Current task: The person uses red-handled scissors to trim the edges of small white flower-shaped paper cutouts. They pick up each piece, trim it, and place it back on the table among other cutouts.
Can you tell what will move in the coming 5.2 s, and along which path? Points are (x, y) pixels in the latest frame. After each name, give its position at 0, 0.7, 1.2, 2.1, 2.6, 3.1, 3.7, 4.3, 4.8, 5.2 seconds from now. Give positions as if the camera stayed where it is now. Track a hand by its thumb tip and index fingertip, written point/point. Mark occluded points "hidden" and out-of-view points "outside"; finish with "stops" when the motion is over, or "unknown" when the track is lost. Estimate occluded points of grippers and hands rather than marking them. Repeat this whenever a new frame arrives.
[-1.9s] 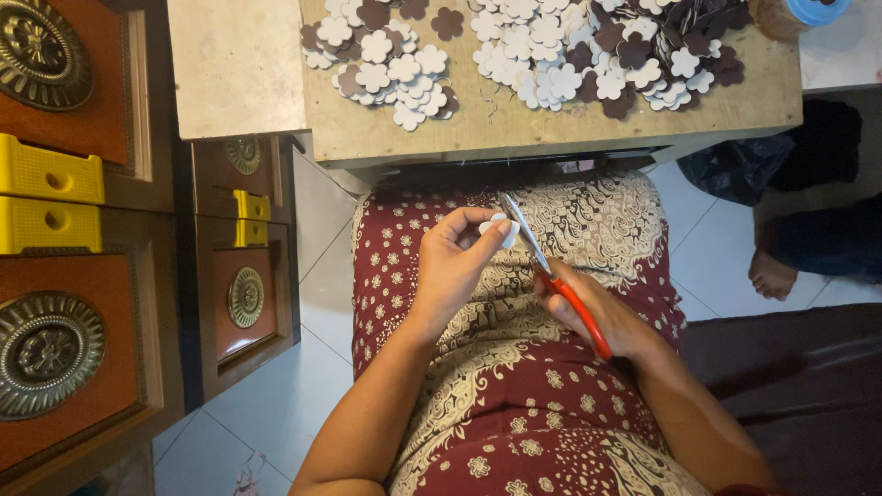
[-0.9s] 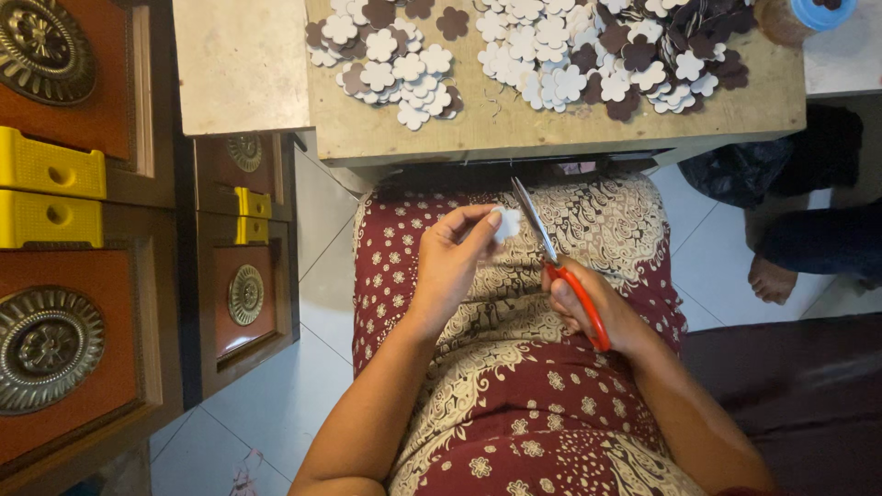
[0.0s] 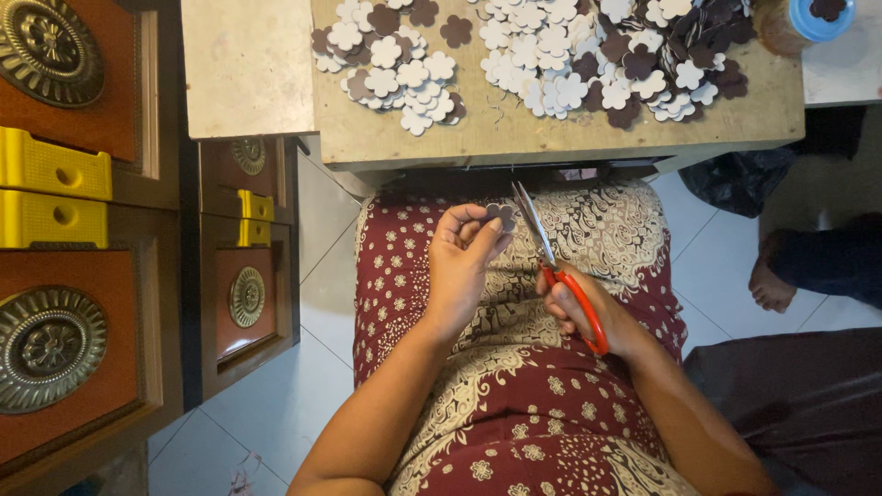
white and brown flower cutout: (499, 218) (501, 220) (496, 216) (500, 218) (502, 220) (507, 227) (511, 228) (521, 232) stops
left hand: (493, 224)/(483, 213) (491, 224)/(485, 210) (491, 219)/(489, 201) (482, 213)/(492, 206) (497, 221)/(492, 199) (502, 230)/(488, 201) (507, 230)/(490, 198) (516, 234)/(507, 226) (525, 239)/(516, 226) (517, 231)/(517, 224)
right hand: (558, 284)/(544, 297) (557, 280)/(538, 292) (545, 288)/(534, 293) (554, 283)/(535, 292) (551, 299)/(531, 293) (546, 303)/(530, 293) (551, 305)/(535, 299) (574, 305)/(532, 297) (564, 302)/(531, 276) (564, 303)/(534, 291)

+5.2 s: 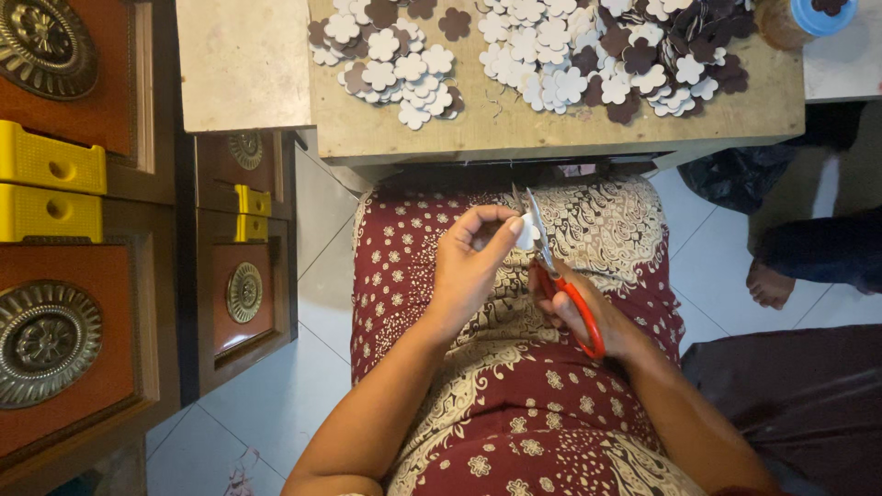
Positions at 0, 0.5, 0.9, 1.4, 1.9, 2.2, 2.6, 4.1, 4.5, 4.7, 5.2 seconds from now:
white and brown flower cutout: (524, 230) (538, 237) (535, 236) (531, 236) (523, 239) (517, 238) (511, 237) (507, 235) (505, 235) (503, 234) (496, 232)
left hand: (516, 226)/(516, 220) (533, 241)/(530, 236) (528, 239)/(529, 234) (525, 238)/(525, 232) (517, 237)/(519, 229) (512, 232)/(514, 228) (508, 228)/(509, 227) (510, 235)/(511, 220) (510, 235)/(509, 220) (507, 232)/(505, 218) (498, 230)/(495, 214)
right hand: (562, 299)/(532, 288) (566, 302)/(534, 273) (566, 305)/(535, 271) (565, 305)/(539, 280) (565, 306)/(542, 288) (564, 307)/(548, 296) (560, 307)/(550, 301) (560, 305)/(540, 293) (557, 301)/(543, 297) (558, 300)/(547, 299) (555, 302)/(554, 307)

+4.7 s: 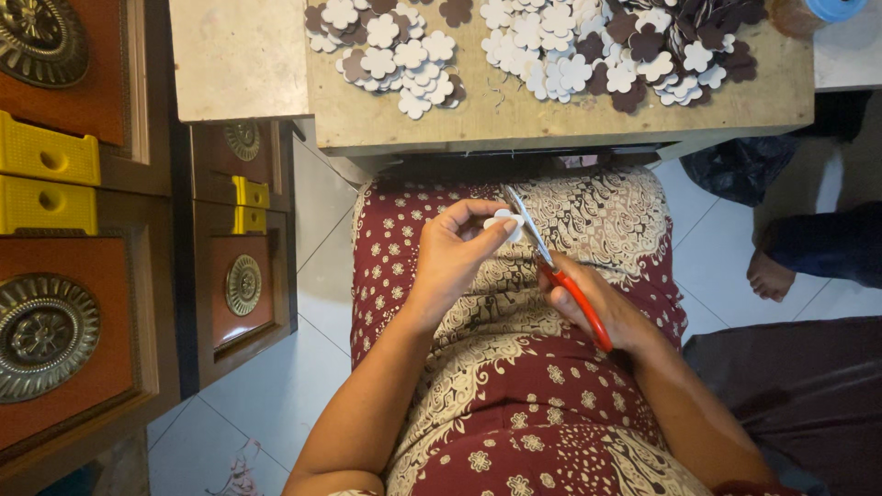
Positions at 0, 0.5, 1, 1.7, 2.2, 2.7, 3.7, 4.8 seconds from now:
red-handled scissors: (551, 267) (550, 270) (560, 243) (552, 235) (557, 236) (558, 232) (587, 208) (576, 209)
white and brown flower cutout: (504, 226) (498, 224) (499, 205) (518, 168) (518, 94) hidden hidden hidden
left hand: (509, 224)/(506, 210) (499, 221)/(496, 206) (489, 209)/(487, 187) (511, 175)/(513, 153) (528, 101)/(522, 80) (540, 92)/(533, 84) (600, 74)/(628, 53) (522, 63)/(521, 52)
right hand: (560, 293)/(548, 291) (557, 295)/(555, 299) (570, 257)/(551, 279) (575, 236)/(544, 270) (586, 236)/(550, 270) (582, 241)/(546, 269) (618, 211)/(553, 236) (593, 212)/(546, 239)

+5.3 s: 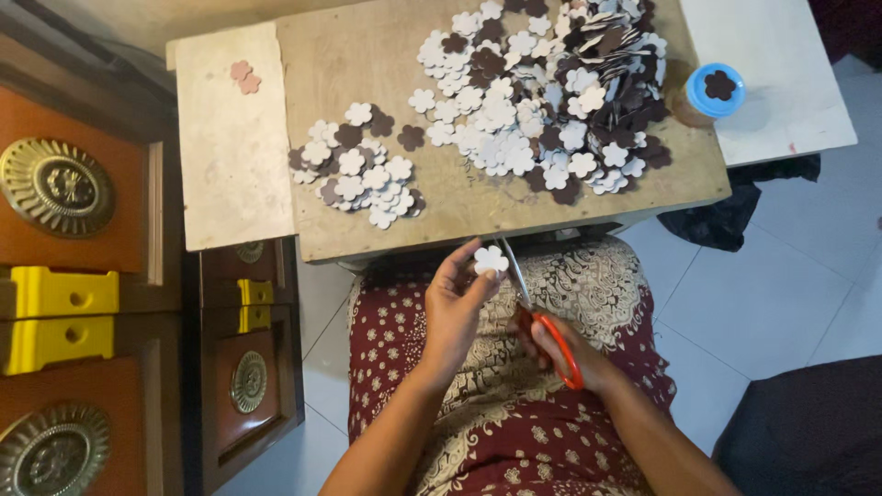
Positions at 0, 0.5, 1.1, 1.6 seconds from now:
red-handled scissors: (532, 313) (535, 324) (537, 335) (534, 338)
white flower cutout: (491, 262) (488, 283) (497, 299) (499, 301)
left hand: (490, 273)/(478, 245) (483, 288)/(477, 265) (493, 297)/(487, 285) (497, 297)/(488, 287)
right hand: (535, 321)/(515, 332) (540, 345)/(511, 336) (534, 354)/(518, 324) (536, 363)/(517, 322)

